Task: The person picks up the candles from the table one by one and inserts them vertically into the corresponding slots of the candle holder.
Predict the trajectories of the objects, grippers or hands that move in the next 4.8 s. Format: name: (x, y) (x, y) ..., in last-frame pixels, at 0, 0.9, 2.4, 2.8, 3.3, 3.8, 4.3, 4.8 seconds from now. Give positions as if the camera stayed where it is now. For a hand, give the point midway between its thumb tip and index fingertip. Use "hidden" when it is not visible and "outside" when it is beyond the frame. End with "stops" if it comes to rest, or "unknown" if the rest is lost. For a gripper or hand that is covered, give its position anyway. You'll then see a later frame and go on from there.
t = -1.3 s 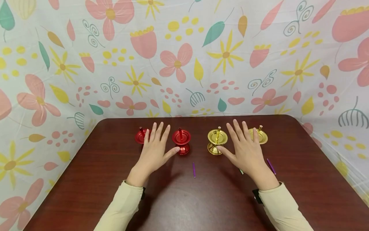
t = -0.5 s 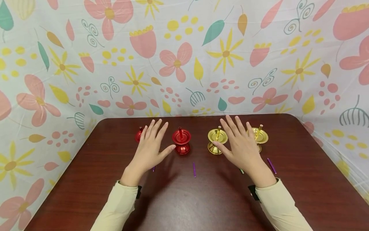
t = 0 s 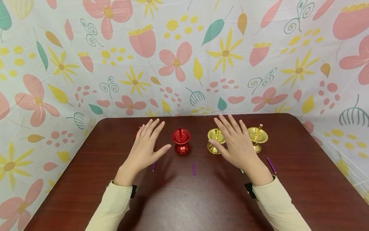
left hand: (173, 135) (158, 130) (140, 129) (143, 131) (146, 134) stops
right hand: (218, 130) (205, 129) (173, 137) (163, 142) (157, 147) unknown

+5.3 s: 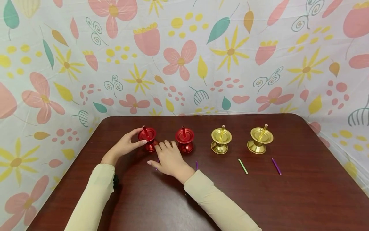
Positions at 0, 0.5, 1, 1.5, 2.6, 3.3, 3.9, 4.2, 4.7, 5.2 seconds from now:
purple candle: (157, 169) (157, 169) (157, 165) (156, 162) (155, 166) (152, 166) (149, 148) (148, 143) (146, 135) (148, 134)
right hand: (158, 154) (161, 163) (161, 163) (164, 163) (167, 162) (164, 162) (163, 148) (161, 144) (157, 137) (157, 138)

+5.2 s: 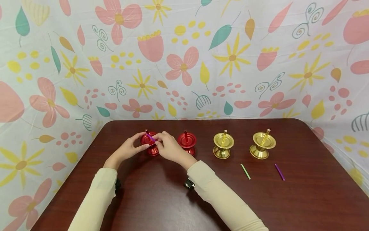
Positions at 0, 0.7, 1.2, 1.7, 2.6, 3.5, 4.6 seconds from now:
purple candle: (151, 137) (152, 131) (149, 124) (146, 124) stops
right hand: (160, 141) (157, 135) (154, 126) (151, 124) (150, 126) (148, 127) (170, 117)

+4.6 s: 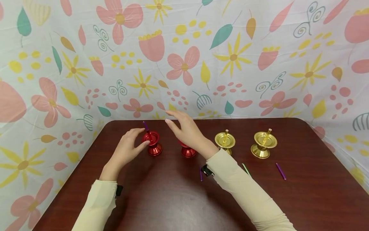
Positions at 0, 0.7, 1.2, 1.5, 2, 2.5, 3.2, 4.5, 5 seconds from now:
purple candle: (201, 175) (201, 175) (201, 175) (201, 175) (201, 175) (201, 175) (201, 175) (199, 166) (199, 168)
left hand: (153, 136) (174, 134) (184, 136) (187, 137) (191, 138) (194, 139) stops
right hand: (171, 117) (187, 124) (199, 137) (203, 147) (206, 159) (207, 167) (208, 171) (211, 167) (211, 165)

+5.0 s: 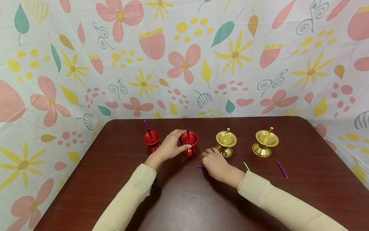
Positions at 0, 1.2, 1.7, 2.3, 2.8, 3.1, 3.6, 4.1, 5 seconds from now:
purple candle: (201, 167) (191, 122) (188, 123) (188, 125) stops
left hand: (195, 138) (195, 139) (195, 139) (195, 139) (195, 139) (194, 139) (194, 139) (189, 145) (217, 140)
right hand: (213, 164) (198, 125) (193, 125) (194, 127) (193, 129) (193, 128) (192, 128) (200, 126) (232, 128)

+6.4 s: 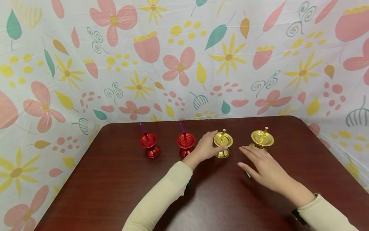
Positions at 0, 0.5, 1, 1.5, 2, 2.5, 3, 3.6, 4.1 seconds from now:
light green candle: (247, 174) (247, 174) (247, 174) (247, 174) (242, 168) (241, 173) (240, 172) (230, 142) (226, 122)
right hand: (245, 157) (248, 163) (249, 169) (249, 171) (251, 172) (252, 174) (252, 173) (241, 144) (231, 126)

